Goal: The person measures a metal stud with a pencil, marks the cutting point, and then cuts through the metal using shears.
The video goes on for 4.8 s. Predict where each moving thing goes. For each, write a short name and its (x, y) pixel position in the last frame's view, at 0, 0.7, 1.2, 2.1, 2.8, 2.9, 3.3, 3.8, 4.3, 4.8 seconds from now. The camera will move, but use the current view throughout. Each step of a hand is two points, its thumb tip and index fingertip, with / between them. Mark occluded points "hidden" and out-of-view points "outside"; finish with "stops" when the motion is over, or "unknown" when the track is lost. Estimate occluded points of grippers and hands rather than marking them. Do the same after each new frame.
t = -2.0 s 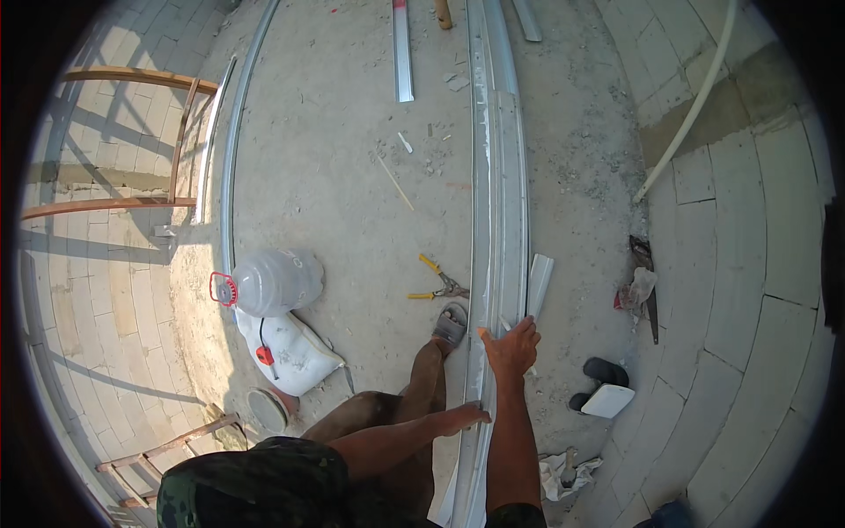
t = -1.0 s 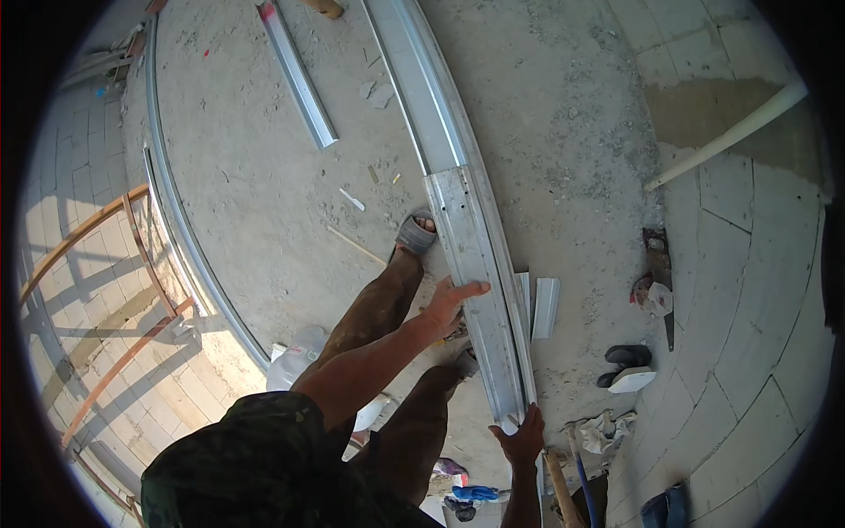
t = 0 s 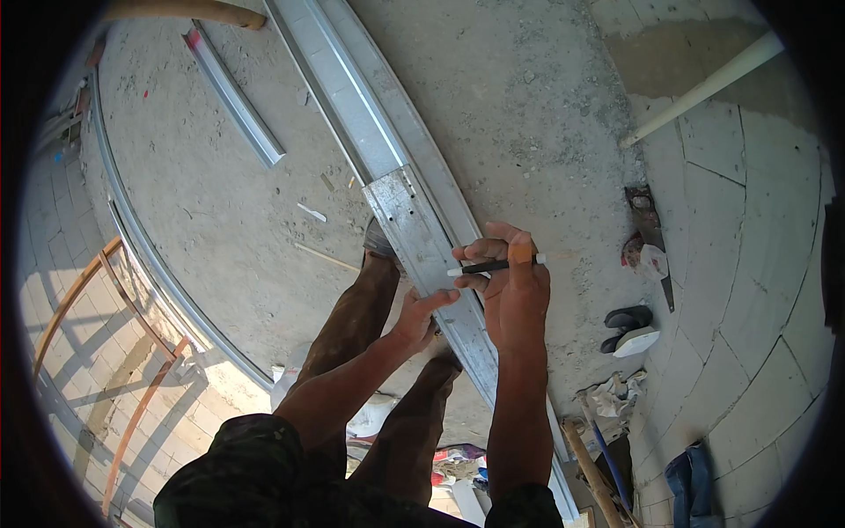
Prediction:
shorter grey metal stud with holes: (478, 356) (474, 337) (463, 333) (472, 337) (468, 338) (468, 338) (465, 335) stops
black marker pen: (496, 265) (436, 458) (478, 303) (476, 252) (478, 152) (478, 152) (474, 157) (470, 156) (479, 162) (465, 168)
small white marker cap: (454, 272) (434, 486) hidden hidden hidden hidden hidden hidden hidden hidden
right hand: (524, 235)/(492, 227) (388, 404)/(394, 375) (455, 297)/(470, 270) (473, 231)/(473, 218) (464, 148)/(456, 154) (460, 149)/(455, 154) (457, 156)/(452, 161) (451, 157)/(447, 160) (462, 160)/(457, 161) (443, 168)/(445, 165)

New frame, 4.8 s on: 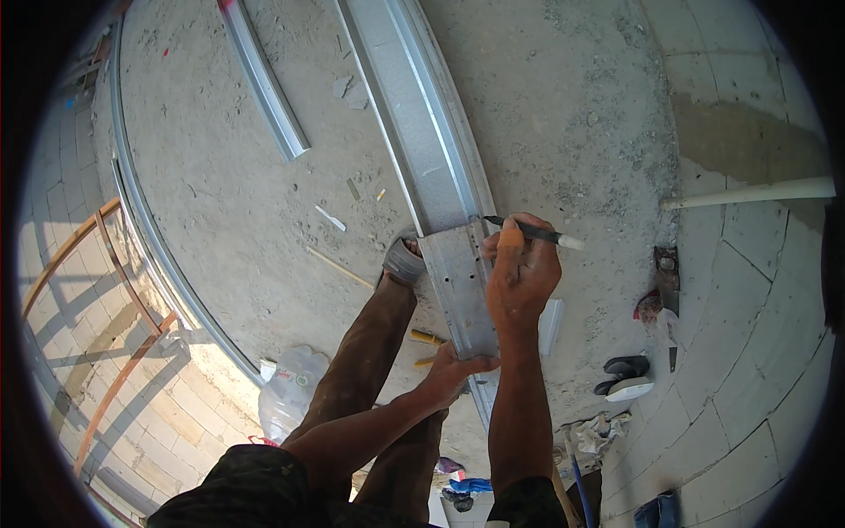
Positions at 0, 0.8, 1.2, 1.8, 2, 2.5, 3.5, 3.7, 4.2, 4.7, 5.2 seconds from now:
black marker pen: (533, 231) (541, 220) (558, 221) (488, 228) (484, 231) (493, 239) (481, 228) (478, 227) (485, 233) (512, 238) (592, 349)
left hand: (491, 363)/(497, 344) (492, 363)/(496, 345) (492, 366)/(497, 346) (499, 366)/(499, 346) (499, 366)/(500, 348) (497, 365)/(499, 351) (498, 364)/(502, 348) (500, 365)/(503, 347) (498, 366)/(500, 348) (497, 365)/(499, 344) (494, 356)/(490, 327)
right hand: (510, 227)/(511, 221) (522, 218)/(515, 214) (534, 219)/(530, 215) (463, 231)/(463, 225) (458, 234)/(459, 229) (462, 241)/(467, 232) (448, 231)/(461, 232) (443, 234)/(458, 232) (451, 235)/(463, 234) (472, 235)/(488, 234) (584, 345)/(579, 337)

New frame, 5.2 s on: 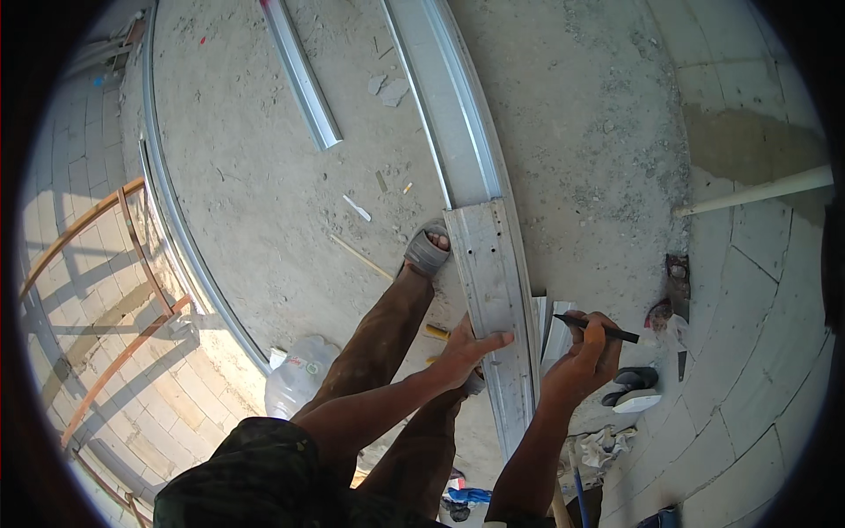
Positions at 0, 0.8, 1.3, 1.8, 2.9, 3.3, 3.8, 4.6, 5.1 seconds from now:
shorter grey metal stud with holes: (510, 380) (507, 403) (496, 406) (452, 430) outside (312, 482) (246, 446) (182, 370) (191, 264)
black marker pen: (603, 329) (542, 487) (524, 496) hidden outside outside outside (303, 485) (282, 411)
left hand: (509, 339)/(506, 314) (489, 343)/(477, 326) (475, 355)/(471, 331) (459, 419)/(476, 373) (181, 305)/(206, 248) (136, 182)/(161, 158) (116, 132)/(130, 124) (95, 86)/(102, 86) (158, 24)/(162, 27)
right hand: (596, 324)/(591, 317) (536, 487)/(541, 486) (530, 491)/(530, 487) outside outside outside outside (328, 493)/(316, 485) (305, 420)/(296, 415)

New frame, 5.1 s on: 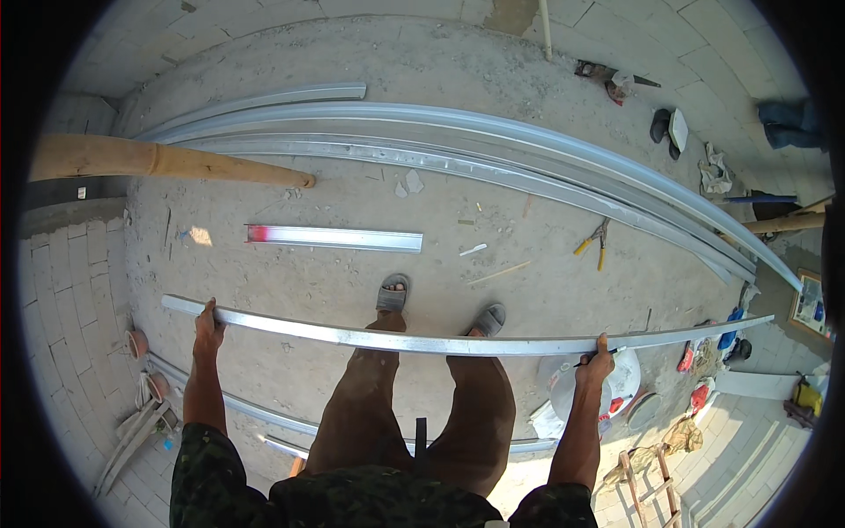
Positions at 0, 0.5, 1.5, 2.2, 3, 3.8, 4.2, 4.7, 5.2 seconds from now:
shorter grey metal stud with holes: (449, 346) (460, 295) (477, 272) stops
long shiny metal channel: (482, 124) (482, 124) (482, 124) (513, 121) (510, 122) (510, 121) (510, 121) (511, 120) (518, 122)
black marker pen: (591, 358) (577, 309) (565, 275) (535, 210) (523, 163) (524, 161) (523, 162) (520, 167) (525, 195)
left hand: (211, 300)/(215, 303) (279, 264)/(276, 264) (327, 218)/(306, 207) (487, 139)/(499, 102) (482, 132)/(496, 108) stops
right hand: (605, 336)/(599, 345) (581, 292)/(577, 301) (557, 268)/(555, 271) (528, 200)/(527, 192) (513, 152)/(522, 145) (514, 149)/(522, 143) (513, 151)/(520, 145) (511, 156)/(519, 150) (516, 183)/(520, 178)

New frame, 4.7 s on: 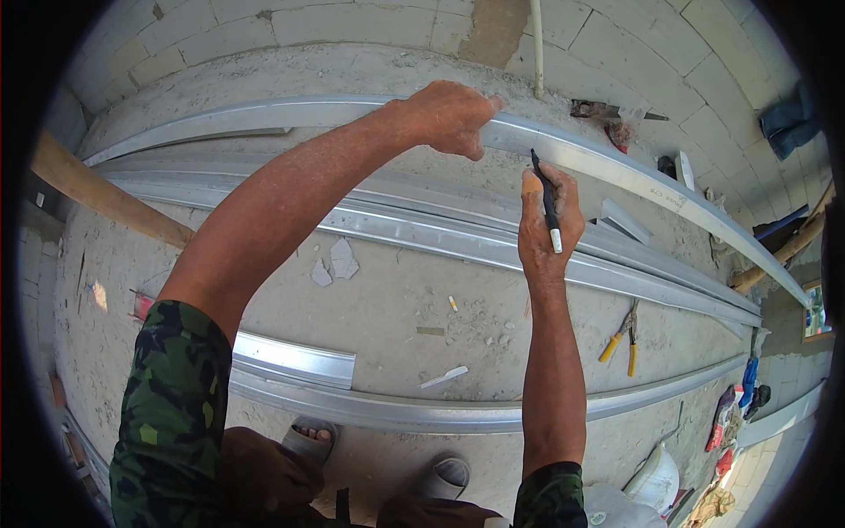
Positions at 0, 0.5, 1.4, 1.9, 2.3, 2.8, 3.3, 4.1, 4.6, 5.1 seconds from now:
long shiny metal channel: (512, 135) (520, 131) (532, 149) stops
black marker pen: (547, 202) (560, 261) (592, 343) (624, 492) outside outside hidden hidden hidden outside
small white marker cap: hidden hidden hidden (491, 468) (645, 500) outside outside outside hidden outside
left hand: (462, 147)/(489, 109) (460, 151)/(492, 97) outside (500, 472)/(493, 462) (653, 491)/(636, 493) outside outside outside outside outside
right hand: (529, 179)/(542, 168) (542, 236)/(545, 228) (579, 321)/(574, 311) (613, 484)/(604, 480) outside outside unknown

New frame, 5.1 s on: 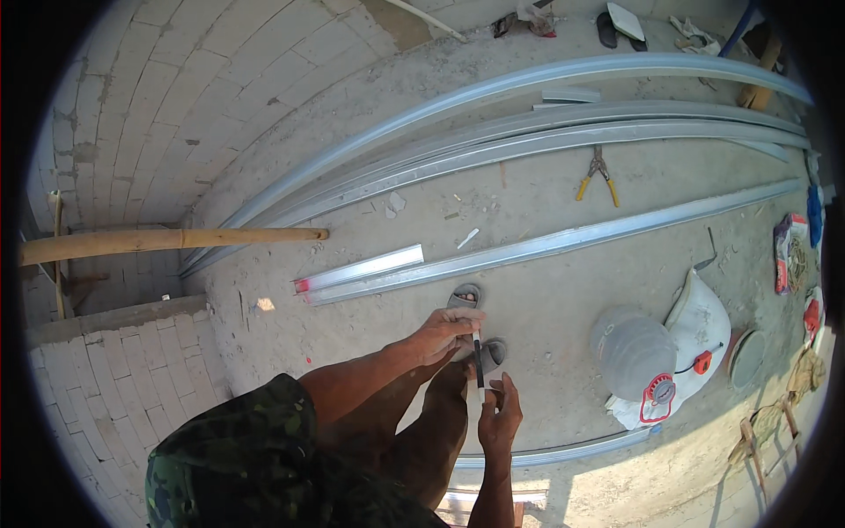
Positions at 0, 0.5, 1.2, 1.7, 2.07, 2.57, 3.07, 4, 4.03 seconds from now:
black marker pen: (479, 367) (508, 297) (653, 258) (704, 359) hidden hidden hidden hidden hidden
small white marker cap: (475, 335) (506, 276) (663, 247) hidden hidden hidden hidden hidden hidden
yellow-handled metal shears: (598, 170) (598, 170) (598, 170) (598, 170) (598, 170) (598, 170) (606, 182) (452, 113) (445, 111)
left hand: (475, 323)/(483, 318) (509, 264)/(512, 260) (487, 253)/(476, 255) (505, 215)/(497, 215) (491, 218)/(482, 217) (424, 188)/(419, 187) (374, 200)/(373, 200) (476, 162)/(492, 175) (472, 161)/(487, 173)
right hand: (482, 391)/(505, 374) (509, 296)/(504, 295) (652, 254)/(649, 255) (705, 355)/(704, 358) (706, 355)/(707, 362) (671, 254)/(674, 249) (621, 211)/(624, 210) (507, 165)/(514, 167) (499, 164)/(505, 168)

